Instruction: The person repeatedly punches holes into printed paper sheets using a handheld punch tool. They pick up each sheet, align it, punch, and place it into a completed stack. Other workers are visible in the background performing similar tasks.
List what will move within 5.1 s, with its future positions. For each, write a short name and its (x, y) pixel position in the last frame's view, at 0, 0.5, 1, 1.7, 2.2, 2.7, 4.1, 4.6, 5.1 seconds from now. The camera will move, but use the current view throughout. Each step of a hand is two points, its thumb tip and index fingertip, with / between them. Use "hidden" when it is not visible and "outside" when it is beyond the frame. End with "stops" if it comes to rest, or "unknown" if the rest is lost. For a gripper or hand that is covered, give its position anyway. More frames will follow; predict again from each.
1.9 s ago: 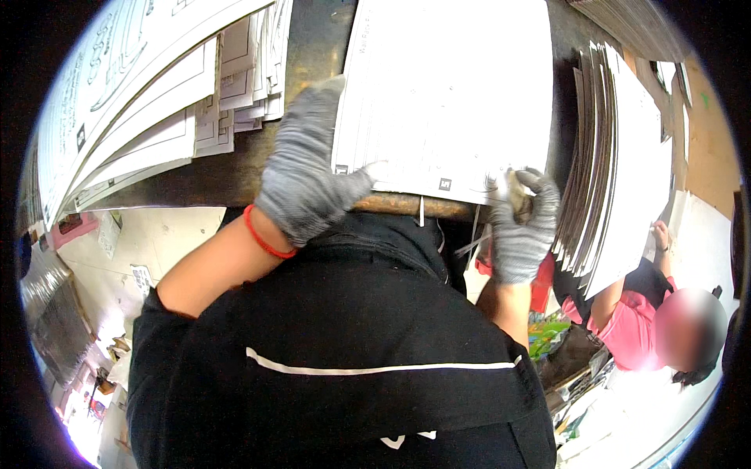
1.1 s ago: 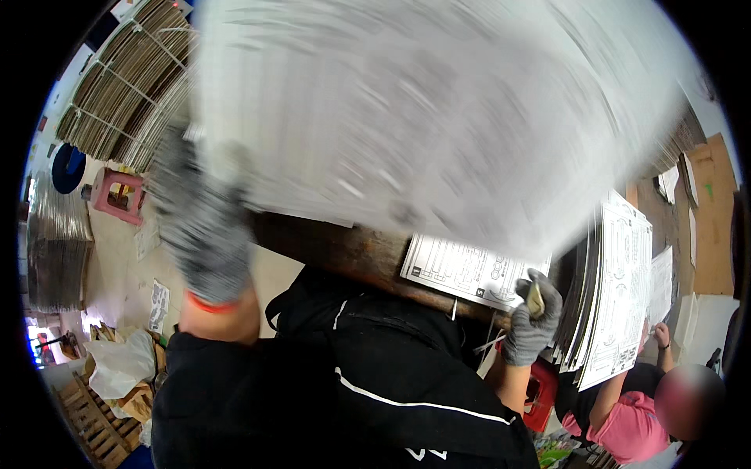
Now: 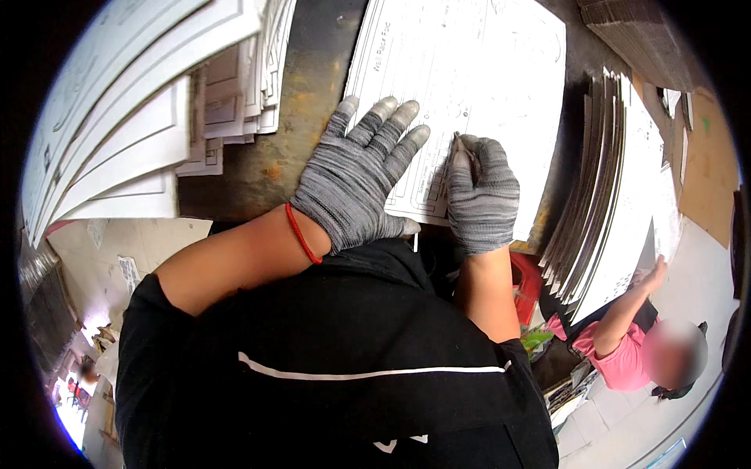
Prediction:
small handheld punch tool: (465, 156) (452, 215) (448, 152) (475, 216) (510, 229) (518, 212) (446, 145) (429, 197) (435, 151)
white printed sheet: (464, 94) (464, 94) (464, 94) (464, 94) (472, 95) outside (97, 86) stops
left hand: (414, 225)/(424, 125) (409, 214)/(422, 121) (410, 213)/(425, 121) (390, 201)/(378, 110) (358, 188)/(354, 141) unknown
right hand: (460, 152)/(461, 142) (445, 215)/(448, 202) (440, 153)/(444, 143) (467, 213)/(474, 199) (495, 236)/(515, 209) (494, 214)/(526, 190) (438, 142)/(442, 135) (425, 197)/(427, 186) (425, 149)/(428, 142)

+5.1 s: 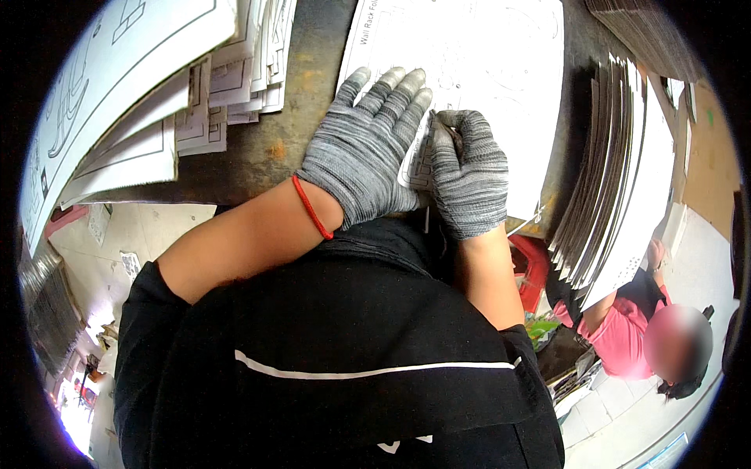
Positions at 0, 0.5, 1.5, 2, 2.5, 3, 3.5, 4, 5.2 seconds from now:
small handheld punch tool: (447, 132) (424, 178) (528, 217) (498, 177) (474, 165) (456, 128) (436, 167) (445, 127) (518, 205)
white printed sheet: (458, 76) (458, 76) (477, 85) hidden (93, 49) stops
left hand: (415, 186)/(427, 89) (410, 176)/(429, 91) (407, 243)/(395, 144) unknown
right hand: (437, 131)/(440, 124) (419, 188)/(423, 176) (510, 221)/(532, 199) (481, 182)/(503, 156) (460, 163)/(467, 145) (451, 124)/(454, 117) (433, 172)/(438, 165) (435, 129)/(440, 120) (502, 214)/(521, 183)

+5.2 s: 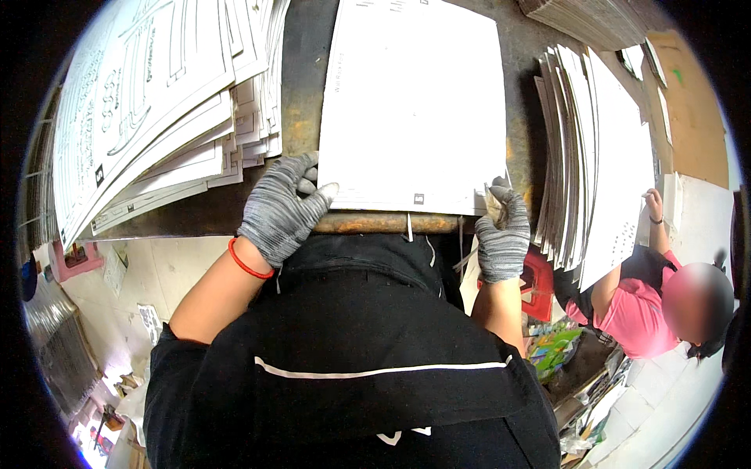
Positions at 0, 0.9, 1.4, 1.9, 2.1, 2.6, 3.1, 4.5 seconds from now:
small handheld punch tool: (494, 206) (499, 193) (501, 187) (494, 159) (432, 142) (411, 131) (413, 172) (431, 185)
white printed sheet: (417, 100) (349, 83) (119, 119) stops
white printed sheet: hidden hidden (446, 81) (405, 90) (398, 90) stops
left hand: (335, 192)/(319, 166) (109, 256)/(75, 224) (118, 258)/(99, 224) (392, 188)/(381, 121) (395, 190)/(381, 122) (393, 194)/(382, 124) (392, 190)/(380, 120) (366, 188)/(347, 125)
right hand: (482, 218)/(491, 186) (474, 213)/(487, 191) (494, 185)/(508, 175) (483, 162)/(487, 142) (426, 148)/(432, 131) (403, 133)/(410, 128) (406, 173)/(409, 167) (423, 188)/(430, 174)

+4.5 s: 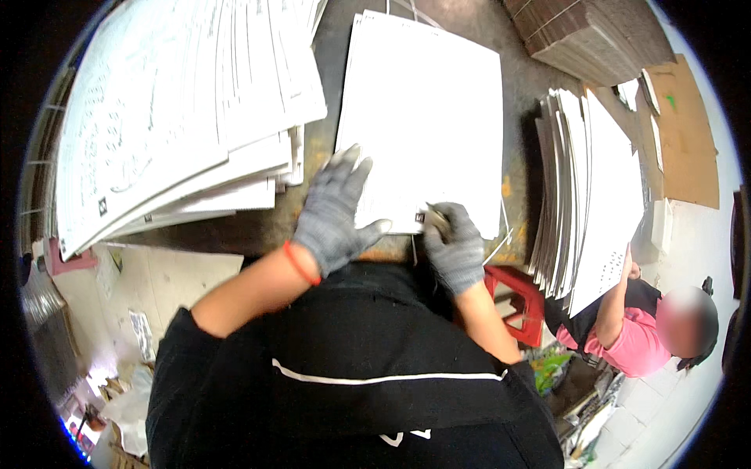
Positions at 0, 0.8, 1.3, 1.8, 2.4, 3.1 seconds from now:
small handheld punch tool: (437, 219) (503, 248) (444, 205) (432, 198) (418, 177) (415, 181)
white printed sheet: (422, 123) (546, 138) (171, 84) (170, 125) stops
left hand: (378, 220)/(365, 159) (358, 279)/(401, 265) (48, 223)/(34, 194) (403, 233)/(399, 163) (401, 230)/(396, 164) unknown
right hand: (430, 222)/(437, 209) (485, 250)/(509, 232) (433, 216)/(438, 192) (424, 201)/(427, 188) (413, 184)/(416, 177) (408, 181)/(410, 176)

